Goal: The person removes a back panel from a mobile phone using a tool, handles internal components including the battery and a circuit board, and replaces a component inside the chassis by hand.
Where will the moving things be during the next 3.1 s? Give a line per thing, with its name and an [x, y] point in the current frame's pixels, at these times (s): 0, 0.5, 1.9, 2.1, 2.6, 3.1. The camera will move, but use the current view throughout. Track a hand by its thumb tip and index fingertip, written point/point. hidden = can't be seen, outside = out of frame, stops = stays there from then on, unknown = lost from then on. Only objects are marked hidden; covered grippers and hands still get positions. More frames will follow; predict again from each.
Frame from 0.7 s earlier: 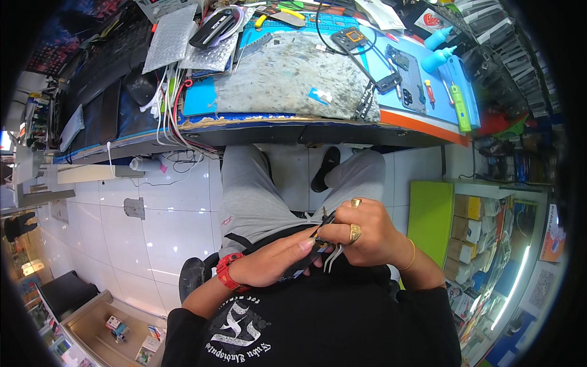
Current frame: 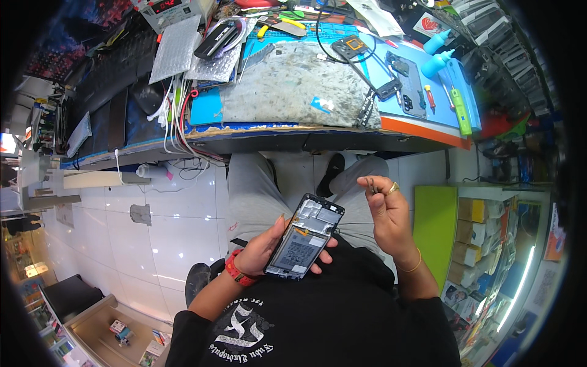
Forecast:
opened phone chassis with battery: [304, 237] [295, 232] [285, 223] [286, 219] [299, 223] [301, 228]
small phone circuit board: [397, 64] [397, 64] [425, 50] [454, 59] [337, 205] [301, 198]
thin metal tool: [371, 186] [418, 134] hidden hidden hidden hidden
left hand: [280, 213]/[326, 220] [269, 207]/[314, 212] [259, 202]/[302, 198] [259, 199]/[304, 193] [272, 201]/[314, 196] [279, 208]/[315, 200]
right hand: [367, 196]/[362, 183] [424, 144]/[422, 135] [426, 65]/[431, 51] [451, 76]/[460, 58] [355, 224]/[355, 202] [324, 214]/[319, 196]

